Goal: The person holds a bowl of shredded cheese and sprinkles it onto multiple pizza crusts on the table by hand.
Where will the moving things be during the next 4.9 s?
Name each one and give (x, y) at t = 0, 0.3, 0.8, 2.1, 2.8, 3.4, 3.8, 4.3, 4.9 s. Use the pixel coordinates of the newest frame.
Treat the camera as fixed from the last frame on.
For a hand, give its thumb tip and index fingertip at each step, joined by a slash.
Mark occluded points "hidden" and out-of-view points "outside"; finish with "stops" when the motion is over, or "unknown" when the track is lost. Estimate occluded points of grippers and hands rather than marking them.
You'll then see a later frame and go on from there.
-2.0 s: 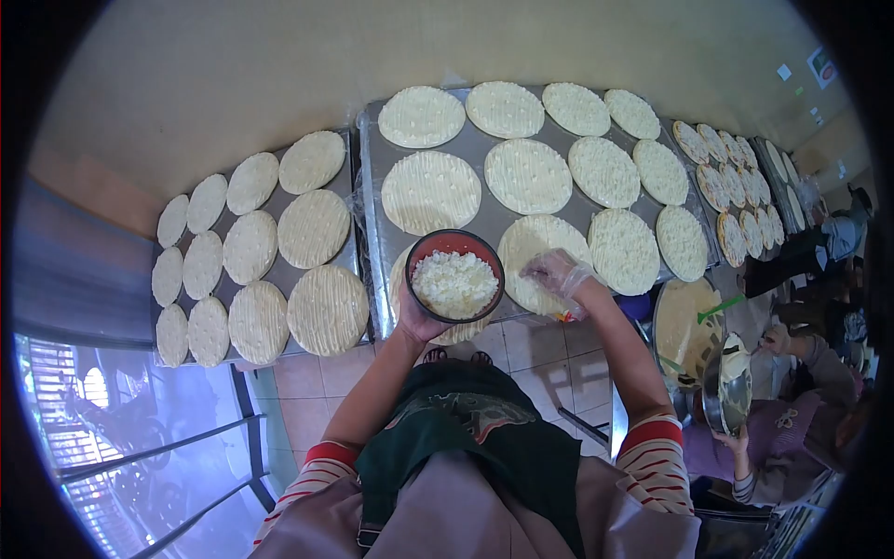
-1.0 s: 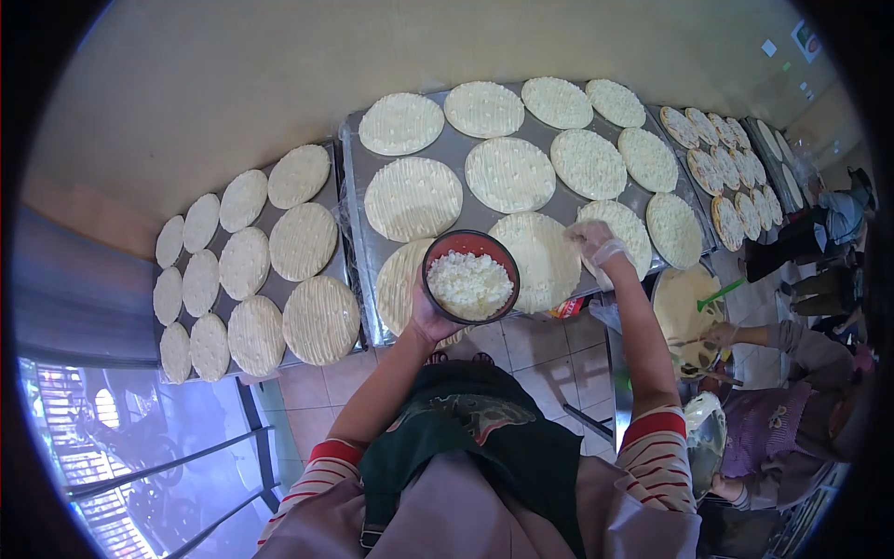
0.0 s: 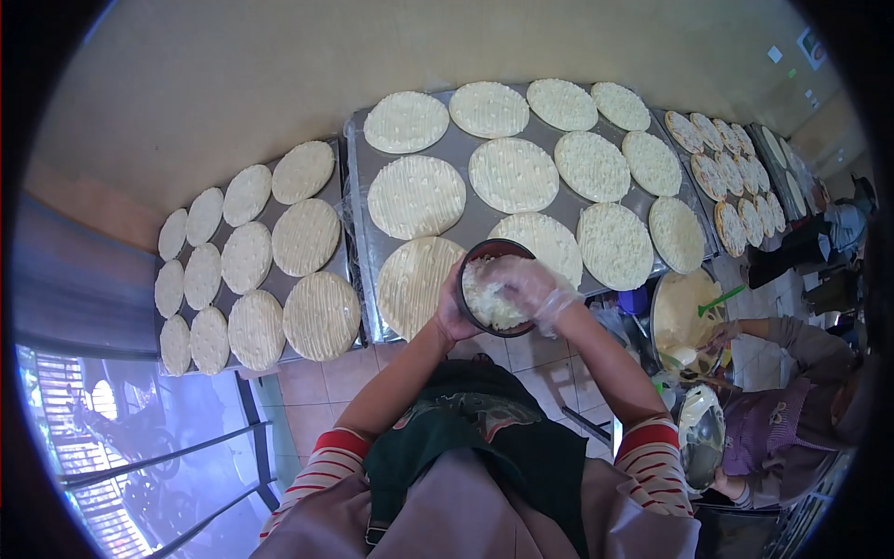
red and black bowl of shredded cheese: (499, 288) (498, 278) (447, 268) hidden (449, 215) (475, 189) (504, 165) (525, 154) (523, 150)
left hand: (463, 257)/(506, 258) (457, 252)/(501, 250) (408, 254)/(450, 243) unknown
right hand: (495, 299)/(481, 278) (508, 281)/(498, 262) (544, 262)/(540, 254) (539, 232)/(538, 227) (579, 100)/(572, 99) (559, 88)/(558, 89) (560, 82)/(557, 80) (529, 139)/(516, 133) (565, 101)/(560, 98)

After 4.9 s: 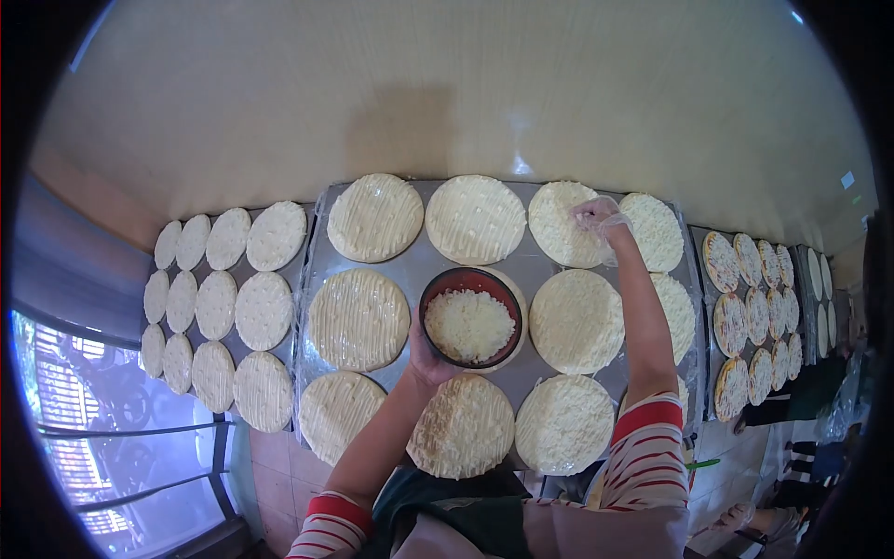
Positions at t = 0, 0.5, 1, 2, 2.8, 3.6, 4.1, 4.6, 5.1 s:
red and black bowl of shredded cheese: (471, 319) (441, 341) (410, 363) (352, 387) (340, 390) hidden hidden (397, 378) (412, 391)
right hand: (576, 221)/(573, 215) (593, 213)/(593, 211) (408, 391)/(386, 356) (492, 292)/(492, 284) (441, 307)/(433, 305) (492, 353)/(482, 348) (522, 317)/(519, 311) (515, 297)/(512, 292) (427, 393)/(419, 379)

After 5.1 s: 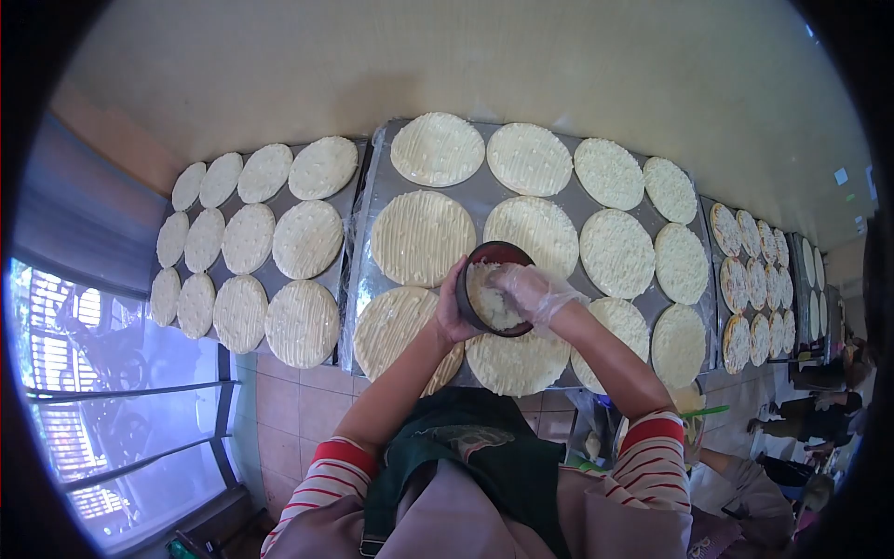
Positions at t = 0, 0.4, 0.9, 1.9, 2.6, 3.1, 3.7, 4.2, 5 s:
red and black bowl of shredded cheese: (499, 289) (500, 286) (467, 273) (454, 274) (451, 274) (443, 274) (434, 275) (439, 277) (396, 322)
left hand: (463, 257)/(506, 261) (460, 256)/(505, 258) (421, 253)/(470, 245) (406, 259)/(454, 248) (405, 259)/(452, 247) unknown
right hand: (506, 297)/(497, 284) (498, 287)/(486, 271) (552, 239)/(545, 234) (534, 216)/(529, 215) (564, 225)/(560, 224) (538, 233)/(536, 228) (532, 233)/(527, 229) (537, 212)/(538, 212) (403, 352)/(390, 324)

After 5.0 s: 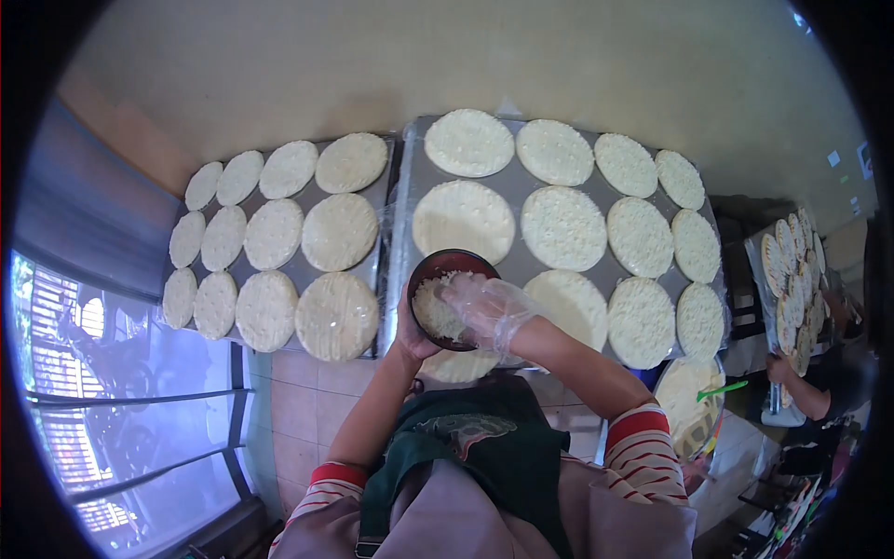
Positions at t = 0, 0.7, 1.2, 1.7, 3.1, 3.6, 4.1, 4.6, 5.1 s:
red and black bowl of shredded cheese: (454, 299) (377, 348) (362, 345) (351, 367) (370, 380) (366, 383) (370, 383) (382, 386) (391, 370)
left hand: (415, 274)/(458, 270) (343, 312)/(383, 319) (329, 313)/(371, 321) (321, 335)/(361, 342) (339, 351)/(380, 362) (334, 355)/(376, 361) (336, 354)/(378, 360) (347, 356)/(392, 362) (357, 337)/(398, 341)
right hand: (465, 327)/(449, 300) (367, 345)/(361, 329) (479, 293)/(478, 286) (433, 289)/(433, 287) (471, 362)/(464, 357) (497, 316)/(497, 311) (488, 335)/(489, 330) (393, 410)/(381, 393) (383, 360)/(379, 345)

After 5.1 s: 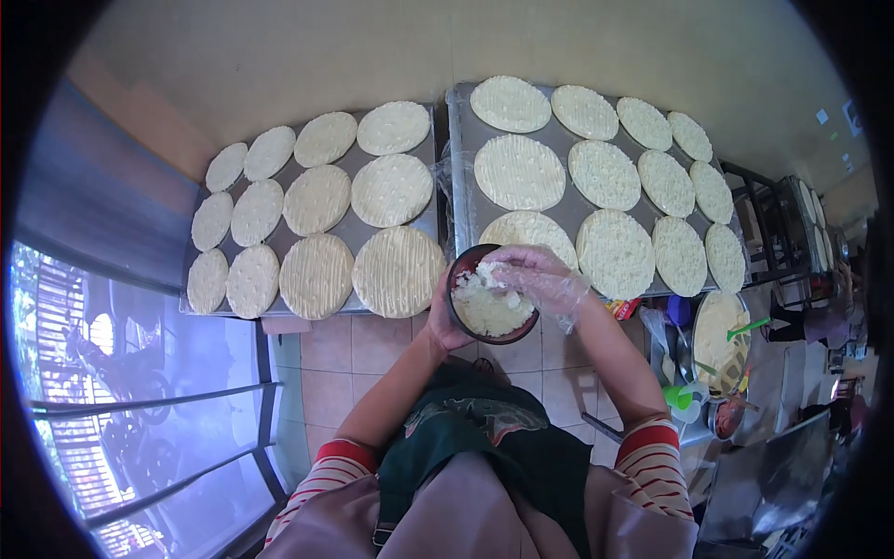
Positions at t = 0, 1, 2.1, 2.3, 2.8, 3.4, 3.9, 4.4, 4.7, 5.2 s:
red and black bowl of shredded cheese: (492, 293) (427, 251) (425, 245) (427, 243) (419, 237) (419, 240) (422, 240) (451, 227) (461, 221) (461, 218)
left hand: (454, 264)/(497, 263) (388, 229)/(431, 229) (389, 226)/(430, 225) (390, 225)/(431, 224) (386, 220)/(426, 219) (386, 214)/(426, 217) (392, 207)/(433, 215) (415, 195)/(456, 200) (422, 192)/(463, 194) (419, 191)/(462, 192)
right hand: (497, 272)/(486, 263) (521, 248)/(522, 243) (552, 263)/(552, 265) (564, 263)/(564, 263) (566, 271)/(565, 265) (496, 253)/(500, 248) (445, 252)/(433, 237) (474, 219)/(458, 206) (471, 208)/(461, 198) (479, 227)/(466, 210)

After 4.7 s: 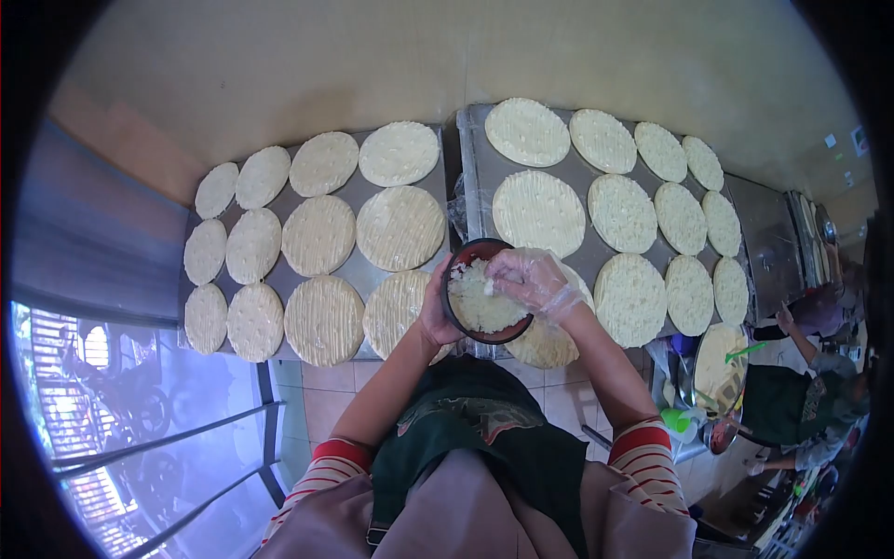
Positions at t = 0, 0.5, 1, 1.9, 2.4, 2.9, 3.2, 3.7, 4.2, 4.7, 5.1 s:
red and black bowl of shredded cheese: (489, 291) (488, 288) (490, 278) (489, 238) (432, 264) (432, 271) (431, 275) (449, 269) (468, 263) (487, 258) (490, 252)
left hand: (446, 257)/(490, 259) (443, 257)/(489, 257) (447, 249)/(492, 248) (446, 215)/(492, 211) (387, 250)/(433, 236) unknown
right hand: (502, 282)/(491, 270) (507, 297)/(493, 276) (491, 289)/(472, 278) (558, 180)/(552, 173) (523, 178)/(517, 175) (514, 205)/(508, 203) (522, 222)/(519, 218) (557, 241)/(553, 237) (582, 218)/(577, 214) (568, 183)/(562, 181) (547, 198)/(543, 190)

